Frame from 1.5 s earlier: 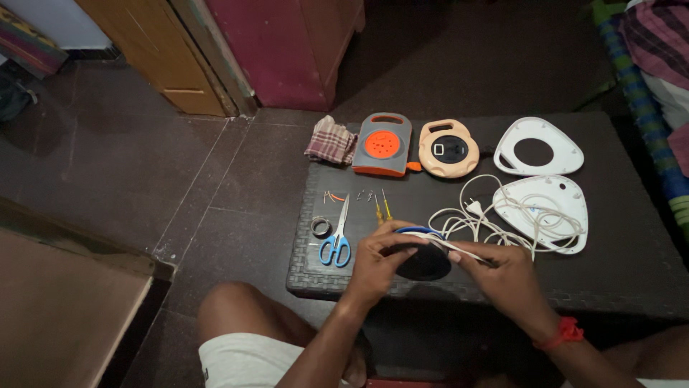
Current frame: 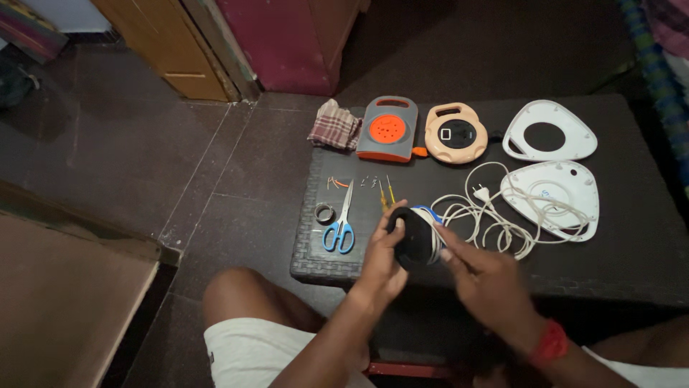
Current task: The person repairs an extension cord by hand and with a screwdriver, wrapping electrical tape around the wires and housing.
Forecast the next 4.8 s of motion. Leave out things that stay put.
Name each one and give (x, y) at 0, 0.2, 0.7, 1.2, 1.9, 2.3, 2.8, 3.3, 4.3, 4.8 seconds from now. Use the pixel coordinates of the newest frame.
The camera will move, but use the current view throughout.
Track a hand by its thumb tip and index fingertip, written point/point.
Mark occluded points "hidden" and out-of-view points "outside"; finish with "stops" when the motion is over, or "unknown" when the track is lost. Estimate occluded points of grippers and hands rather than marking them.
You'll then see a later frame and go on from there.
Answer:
black and blue cable spool: (417, 238) (416, 241) (414, 244) (425, 243) (447, 234) (439, 249) (405, 234) (403, 238) (424, 253) (410, 247)
left hand: (402, 221)/(404, 203) (401, 223)/(403, 211) (400, 233)/(406, 222) (403, 238)/(418, 231) (425, 245)/(434, 225) (410, 218)/(434, 220) (379, 212)/(398, 207) (373, 225)/(396, 220) (406, 224)/(419, 225) (381, 232)/(398, 227)
right hand: (444, 256)/(439, 225) (437, 265)/(435, 230) (425, 273)/(426, 216) (442, 258)/(440, 213) (478, 236)/(461, 218) (470, 253)/(453, 221) (440, 264)/(428, 232) (431, 276)/(420, 231) (438, 249)/(437, 223) (418, 280)/(426, 230)

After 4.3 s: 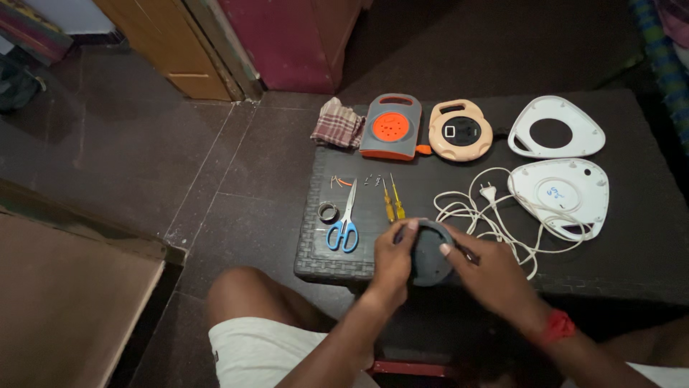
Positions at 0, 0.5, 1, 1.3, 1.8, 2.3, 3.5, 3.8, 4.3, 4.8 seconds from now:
black and blue cable spool: (428, 253) (414, 247) (443, 252) (437, 260) (418, 233) (423, 243) (453, 252) (439, 258) (411, 241) (410, 245)
white cord with plug: (493, 221) (490, 224) (487, 206) (487, 209) (493, 217) (491, 217) (497, 210) (494, 216) (487, 232) (485, 236)
left hand: (410, 224)/(423, 225) (386, 232)/(402, 227) (426, 226)/(424, 217) (436, 237)/(445, 224) (391, 210)/(410, 210) (391, 233)/(415, 227) (422, 233)/(443, 235) (435, 237)/(441, 225) (396, 225)/(405, 218) (392, 231)/(403, 225)
right hand: (443, 250)/(442, 223) (422, 280)/(430, 230) (465, 243)/(455, 224) (455, 250)/(448, 234) (442, 261)/(442, 218) (426, 266)/(438, 214) (467, 251)/(466, 215) (453, 268)/(446, 224) (438, 273)/(427, 233) (426, 274)/(424, 230)

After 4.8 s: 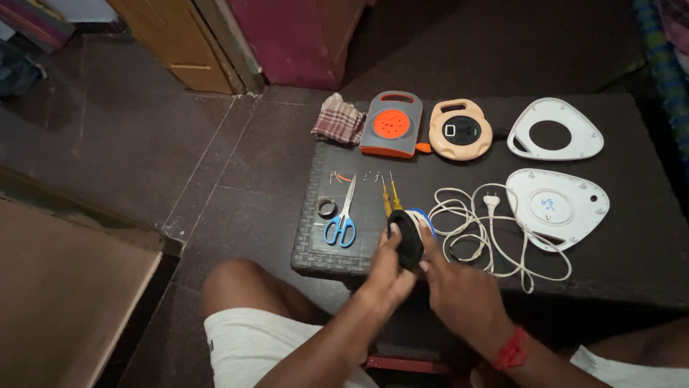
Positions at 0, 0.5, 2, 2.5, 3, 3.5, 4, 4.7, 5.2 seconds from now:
black and blue cable spool: (409, 239) (409, 241) (433, 240) (432, 240) (424, 242) (420, 242) (425, 246) (427, 235) (430, 237)
white cord with plug: (484, 232) (486, 232) (480, 215) (480, 214) (479, 217) (482, 226) (478, 221) (470, 215) (470, 215)
left hand: (392, 225)/(403, 220) (391, 229)/(403, 227) (433, 230)/(429, 211) (427, 219)/(433, 200) (407, 215)/(414, 199) (398, 221)/(408, 216) (414, 226)/(417, 220) (423, 229)/(426, 211) (417, 231)/(417, 212)
right hand: (425, 268)/(425, 224) (432, 269)/(424, 227) (456, 249)/(446, 211) (444, 250)/(447, 206) (435, 257)/(442, 213) (432, 268)/(436, 219) (432, 263)/(432, 209) (468, 252)/(449, 225) (466, 250)/(446, 214)

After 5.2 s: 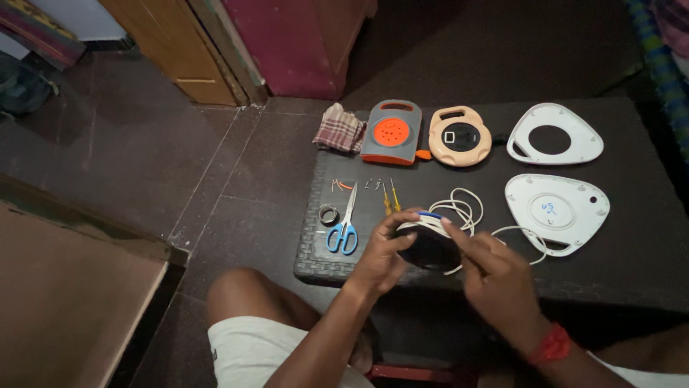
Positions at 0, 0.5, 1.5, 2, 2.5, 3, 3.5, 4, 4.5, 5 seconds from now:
black and blue cable spool: (430, 242) (423, 239) (411, 237) (438, 257) (395, 240) (324, 214) (359, 229) (407, 251) (398, 237) (421, 251)
white cord with plug: (468, 220) (462, 228) (471, 230) (470, 224) (457, 235) (464, 227) (491, 220) (495, 219) (492, 223) (500, 225)
left hand: (416, 237)/(416, 218) (427, 239)/(431, 226) (395, 224)/(395, 206) (442, 244)/(436, 226) (386, 215)/(398, 206) (296, 195)/(306, 182) (344, 206)/(355, 198) (401, 228)/(413, 225) (376, 216)/(387, 208) (406, 234)/(411, 227)
right hand: (466, 255)/(444, 219) (474, 250)/(466, 239) (427, 271)/(430, 221) (454, 249)/(442, 223) (453, 254)/(450, 231) (504, 218)/(491, 202) (534, 219)/(542, 181) (442, 266)/(430, 222) (420, 277)/(418, 234) (428, 259)/(432, 217)

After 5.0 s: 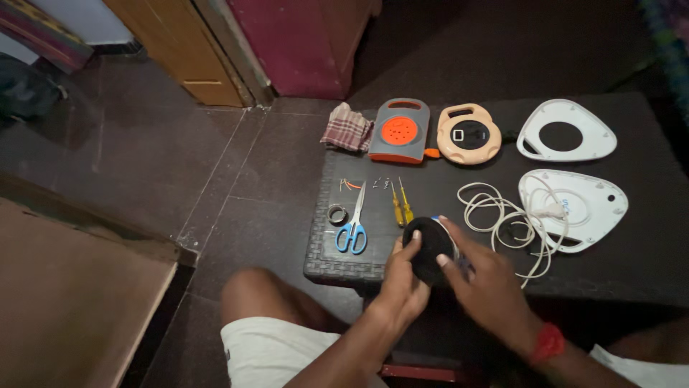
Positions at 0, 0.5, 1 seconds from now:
black and blue cable spool: (431, 250) (436, 249) (423, 236)
left hand: (415, 234)/(419, 226) (425, 226)/(431, 209) (408, 217)/(415, 206)
right hand: (438, 258)/(442, 216) (458, 257)/(459, 220) (463, 256)/(456, 226)

